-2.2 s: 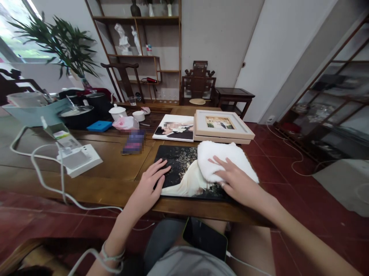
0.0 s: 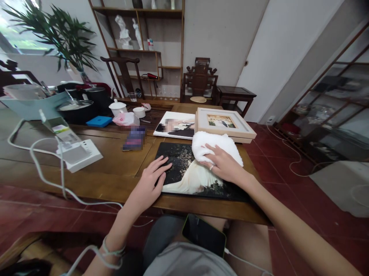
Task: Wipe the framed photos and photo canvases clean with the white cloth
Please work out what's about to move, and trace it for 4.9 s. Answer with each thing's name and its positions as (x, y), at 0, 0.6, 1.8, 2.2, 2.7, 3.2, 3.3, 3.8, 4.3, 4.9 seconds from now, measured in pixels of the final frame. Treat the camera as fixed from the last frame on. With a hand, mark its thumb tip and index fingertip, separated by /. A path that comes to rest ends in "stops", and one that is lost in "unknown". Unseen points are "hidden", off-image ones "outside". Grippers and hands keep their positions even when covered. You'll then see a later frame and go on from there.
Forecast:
folded white cloth: (216, 150) (205, 180) (201, 173) (204, 158) (203, 169) (201, 166) (200, 166) (200, 176) (199, 172) (199, 175)
right hand: (202, 163)/(200, 159) (193, 209)/(186, 201) (194, 199)/(184, 193) (195, 175)/(188, 170) (194, 194)/(188, 191) (192, 189)/(184, 183) (192, 189)/(184, 183) (188, 204)/(182, 197) (191, 198)/(182, 192) (190, 203)/(182, 196)

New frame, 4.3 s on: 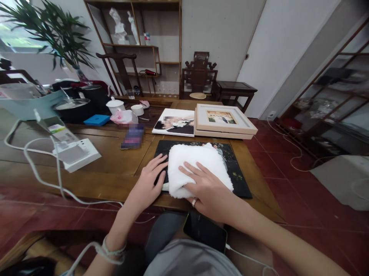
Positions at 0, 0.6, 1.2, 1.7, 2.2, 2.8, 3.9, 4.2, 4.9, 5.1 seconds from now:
folded white cloth: (198, 169) (199, 173) (199, 171) (199, 171) (204, 156) (202, 186) (210, 182) (214, 151) (217, 187) (214, 182)
right hand: (191, 196)/(182, 190) (190, 201)/(182, 194) (191, 198)/(182, 191) (192, 198)/(182, 192) (198, 173)/(188, 168) (192, 218)/(182, 210) (209, 210)/(192, 205) (210, 167)/(200, 164) (213, 220)/(198, 211) (219, 209)/(200, 207)

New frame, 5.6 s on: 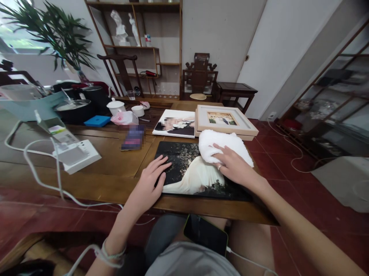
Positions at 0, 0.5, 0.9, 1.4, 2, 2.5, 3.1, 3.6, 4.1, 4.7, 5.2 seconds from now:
folded white cloth: (224, 150) (222, 182) (223, 154) (223, 170) (219, 156) (219, 163) (217, 161) (217, 162) (217, 167) (218, 150) (211, 175)
right hand: (219, 164)/(209, 161) (221, 211)/(203, 203) (222, 171)/(210, 168) (225, 193)/(211, 191) (217, 174)/(204, 172) (217, 185)/(202, 180) (214, 181)/(202, 180) (214, 181)/(202, 179) (215, 191)/(203, 190) (215, 166)/(204, 162) (213, 200)/(196, 196)

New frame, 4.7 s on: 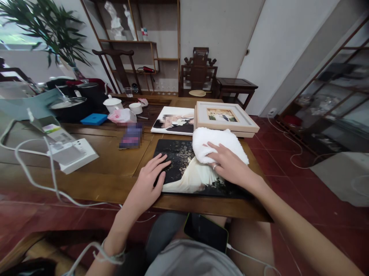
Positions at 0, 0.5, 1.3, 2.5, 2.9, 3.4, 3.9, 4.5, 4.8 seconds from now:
folded white cloth: (218, 147) (211, 173) (227, 153) (229, 161) (216, 172) (225, 150) (218, 175) (215, 157) (216, 161)
right hand: (215, 164)/(204, 160) (213, 199)/(196, 195) (224, 171)/(210, 168) (226, 178)/(211, 173) (218, 196)/(201, 193) (224, 168)/(210, 165) (222, 201)/(202, 199) (212, 176)/(202, 175) (210, 183)/(201, 181)

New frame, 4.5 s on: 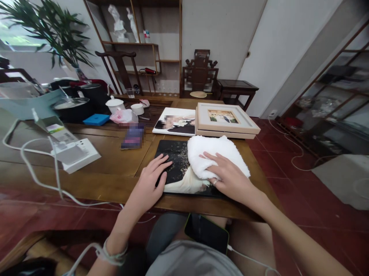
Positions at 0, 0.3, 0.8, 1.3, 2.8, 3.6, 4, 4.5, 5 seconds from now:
folded white cloth: (216, 158) (218, 162) (217, 152) (219, 166) (209, 174) (213, 163) (212, 175) (210, 163) (212, 157)
right hand: (214, 177)/(204, 176) (211, 184)/(203, 182) (216, 169)/(205, 167) (216, 192)/(200, 185) (222, 202)/(197, 200) (213, 184)/(198, 181) (218, 204)/(194, 197) (213, 185)/(199, 186) (216, 178)/(202, 178)

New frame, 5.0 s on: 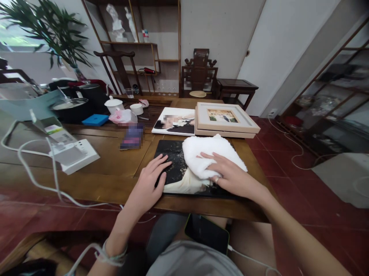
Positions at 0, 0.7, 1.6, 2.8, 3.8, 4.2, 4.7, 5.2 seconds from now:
folded white cloth: (212, 157) (208, 182) (225, 173) (228, 163) (221, 165) (209, 173) (212, 157) (207, 171)
right hand: (215, 178)/(202, 178) (212, 211)/(191, 208) (222, 200)/(205, 193) (224, 185)/(210, 180) (220, 189)/(204, 187) (215, 198)/(194, 195) (211, 177)/(197, 173) (210, 197)/(190, 192)

